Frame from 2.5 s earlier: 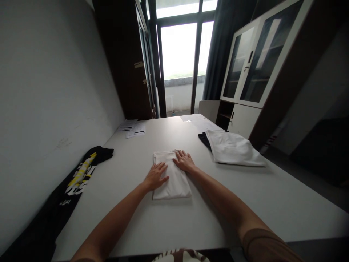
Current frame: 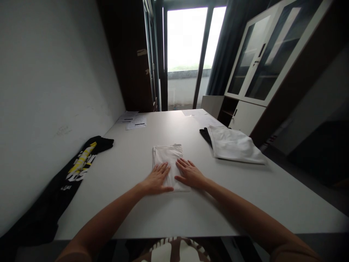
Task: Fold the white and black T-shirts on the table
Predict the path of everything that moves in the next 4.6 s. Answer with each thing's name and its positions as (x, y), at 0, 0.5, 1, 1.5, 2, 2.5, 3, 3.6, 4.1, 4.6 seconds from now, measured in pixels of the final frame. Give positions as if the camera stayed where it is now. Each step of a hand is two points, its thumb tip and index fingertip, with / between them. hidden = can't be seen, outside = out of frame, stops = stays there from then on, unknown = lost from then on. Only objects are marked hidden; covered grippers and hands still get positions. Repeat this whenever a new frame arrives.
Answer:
left hand: (173, 190)/(172, 167) (167, 190)/(168, 167) (170, 188)/(169, 166) (162, 172)/(164, 162) (159, 168)/(161, 160) (159, 168)/(161, 160) (166, 179)/(168, 166) (171, 186)/(172, 168) (165, 183)/(174, 174) (167, 178)/(165, 178)
right hand: (175, 178)/(175, 163) (176, 183)/(174, 165) (176, 183)/(173, 165) (173, 184)/(170, 166) (173, 188)/(167, 171) (173, 192)/(165, 175) (177, 176)/(173, 163) (178, 171)/(177, 160) (178, 177)/(175, 168) (173, 185)/(175, 178)

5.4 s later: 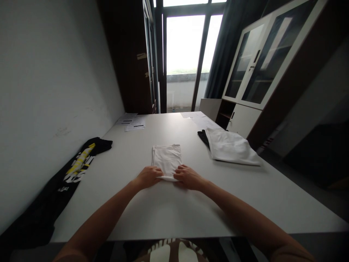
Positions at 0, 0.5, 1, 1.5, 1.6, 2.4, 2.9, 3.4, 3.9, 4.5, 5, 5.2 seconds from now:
left hand: (162, 179)/(163, 179) (167, 181)/(164, 181) (169, 181)/(164, 181) (168, 180)/(165, 179) (168, 181)/(165, 180) (169, 180)/(167, 179) (166, 180)/(162, 179) (155, 183)/(156, 180) (160, 183)/(162, 178) (171, 184)/(168, 180) (170, 190)/(169, 188) (170, 195)/(172, 191)
right hand: (174, 184)/(177, 181) (173, 181)/(176, 180) (171, 181)/(175, 181) (172, 182)/(176, 180) (172, 182)/(175, 181) (171, 180)/(172, 179) (173, 180)/(176, 179) (180, 180)/(175, 178) (180, 180)/(172, 177) (174, 180)/(170, 178) (173, 184)/(166, 175) (174, 184)/(166, 174)

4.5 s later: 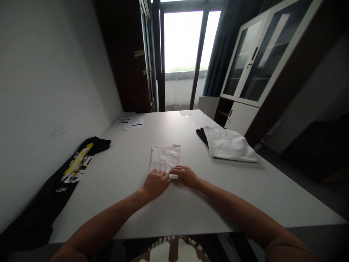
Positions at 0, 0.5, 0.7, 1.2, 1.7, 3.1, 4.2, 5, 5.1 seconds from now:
folded white T-shirt: (166, 163) (166, 167) (165, 169) (165, 176) (167, 172) stops
left hand: (170, 182)/(168, 178) (169, 189)/(168, 187) (170, 193)/(171, 190) (174, 201)/(171, 200) (168, 199)/(167, 198) (181, 214)/(190, 196) (182, 219)/(192, 196) (165, 163)/(166, 156) (165, 162)/(164, 154)
right hand: (173, 178)/(169, 177) (172, 182)/(165, 174) (173, 182)/(165, 173) (174, 179)/(166, 169) (183, 164)/(176, 158) (169, 159)/(166, 152) (163, 153)/(161, 148) (168, 165)/(165, 157) (168, 165)/(166, 156)

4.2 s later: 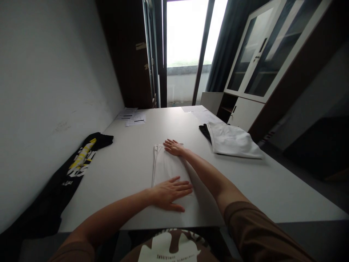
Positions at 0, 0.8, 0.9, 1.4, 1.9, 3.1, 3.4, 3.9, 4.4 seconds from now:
left hand: (185, 213)/(195, 191) (168, 159)/(168, 152) (168, 158)/(167, 150) (159, 154)/(159, 147) (164, 156)/(163, 149) (158, 154)/(161, 150) (158, 154)/(161, 150) (163, 157)/(163, 151) (186, 185)/(188, 171)
right hand: (165, 149)/(163, 144) (171, 161)/(168, 153) (171, 161)/(169, 152) (178, 153)/(177, 147) (174, 155)/(172, 149) (161, 196)/(149, 187) (159, 200)/(148, 185) (171, 170)/(166, 162) (177, 155)/(173, 150)

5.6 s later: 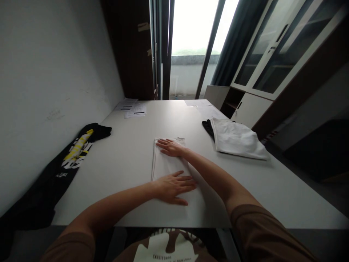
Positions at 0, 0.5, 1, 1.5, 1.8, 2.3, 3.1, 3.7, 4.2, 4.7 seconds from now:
left hand: (188, 207)/(199, 189) (188, 206)/(199, 188) (187, 206)/(198, 188) (188, 205)/(198, 189) (188, 205)/(198, 188) (188, 206)/(198, 188) (171, 198)/(182, 181) (170, 204)/(181, 184) (170, 203)/(181, 184) (164, 167)/(167, 168)
right hand: (161, 151)/(156, 144) (166, 142)/(164, 136) (157, 155)/(151, 149) (159, 142)/(157, 137) (171, 147)/(167, 141) (178, 148)/(175, 141) (160, 157)/(153, 151) (161, 147)/(157, 142) (175, 140)/(173, 136) (182, 149)/(185, 145)

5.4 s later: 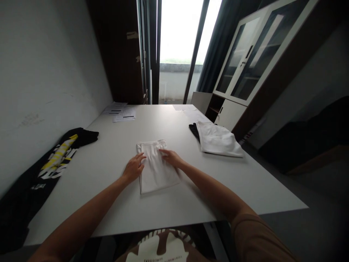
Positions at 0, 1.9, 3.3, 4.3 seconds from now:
folded white T-shirt: (156, 165) hidden (221, 135) (221, 135)
black T-shirt with yellow and white print: (54, 162) (54, 162) (57, 162) (144, 156)
left hand: (142, 164)/(147, 158) (144, 165)/(147, 160) (72, 157)/(68, 157) (145, 142)/(147, 142)

